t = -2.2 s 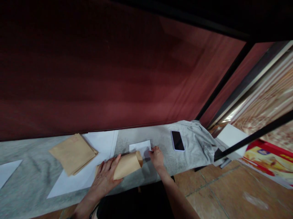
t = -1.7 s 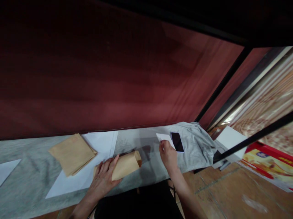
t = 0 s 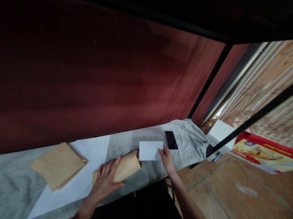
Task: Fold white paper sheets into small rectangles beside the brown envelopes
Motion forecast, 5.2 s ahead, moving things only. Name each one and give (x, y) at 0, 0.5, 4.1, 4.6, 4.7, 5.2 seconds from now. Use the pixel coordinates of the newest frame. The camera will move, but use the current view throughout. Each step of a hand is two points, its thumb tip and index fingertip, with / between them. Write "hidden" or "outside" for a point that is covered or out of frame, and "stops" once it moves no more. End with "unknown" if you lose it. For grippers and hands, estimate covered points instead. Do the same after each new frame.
brown envelope: (123, 168) (124, 169) (135, 152) stops

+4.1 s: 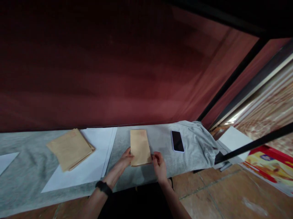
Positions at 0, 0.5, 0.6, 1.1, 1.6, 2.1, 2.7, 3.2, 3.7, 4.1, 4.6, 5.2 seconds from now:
right hand: (154, 158)/(152, 154) (148, 162)/(143, 158) (147, 162)/(143, 159) (149, 164)/(144, 158) (151, 159)/(146, 157) (143, 143)/(143, 136) (144, 151)/(143, 143) (146, 166)/(142, 158) (150, 162)/(145, 161) (151, 161)/(147, 161) (152, 160)/(148, 161) (149, 164)/(145, 161)

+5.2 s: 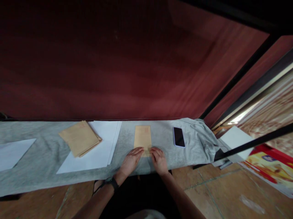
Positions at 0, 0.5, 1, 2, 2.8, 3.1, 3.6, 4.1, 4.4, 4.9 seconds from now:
brown envelope: (143, 141) (143, 141) (143, 141) (143, 141) (143, 139) (148, 137) (143, 141) stops
left hand: (140, 156)/(146, 152) (142, 165)/(145, 155) (144, 164)/(144, 154) (144, 149)/(146, 141) (143, 148)/(139, 140) (144, 146)/(138, 140) (138, 152)/(137, 141) (147, 149)/(149, 142) (149, 139)/(150, 132) (149, 143)/(151, 136)
right hand: (151, 156)/(147, 153) (147, 164)/(145, 155) (148, 164)/(146, 155) (145, 164)/(145, 155) (147, 155)/(147, 148) (157, 148)/(147, 150) (151, 157)/(147, 158) (145, 163)/(146, 153) (147, 163)/(144, 155) (150, 164)/(145, 158)

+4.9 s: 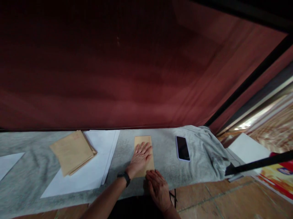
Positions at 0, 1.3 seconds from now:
left hand: (149, 155)/(152, 148) (142, 192)/(144, 176)
right hand: (151, 184)/(145, 176) (144, 158)/(145, 149)

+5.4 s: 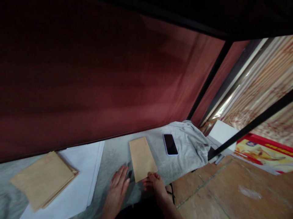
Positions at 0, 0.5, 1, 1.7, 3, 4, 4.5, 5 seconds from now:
brown envelope: (43, 179) (43, 179) (43, 179) (43, 179) (43, 179) (37, 182) hidden hidden
left hand: (126, 180)/(127, 167) (127, 183)/(125, 172) (126, 184)/(126, 172) (126, 184)/(125, 172) (126, 184)/(126, 173) (47, 194)/(46, 195) unknown

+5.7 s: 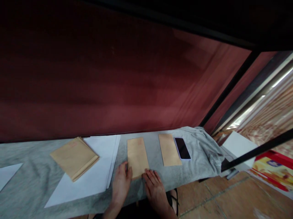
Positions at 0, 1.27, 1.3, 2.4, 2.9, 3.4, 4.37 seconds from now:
brown envelope: (138, 158) (138, 156) (138, 156) (138, 156) (138, 156) (138, 156) (129, 154)
left hand: (131, 168)/(130, 163) (139, 177)/(139, 163) (139, 177)/(139, 163) (130, 178)/(139, 169) (131, 175)/(136, 166) (132, 176)/(136, 165) (120, 171)/(128, 159)
right hand: (148, 183)/(142, 174) (149, 184)/(145, 174) (148, 184)/(144, 174) (140, 191)/(138, 179) (134, 186)/(135, 175) (140, 185)/(138, 175) (145, 160)/(142, 155)

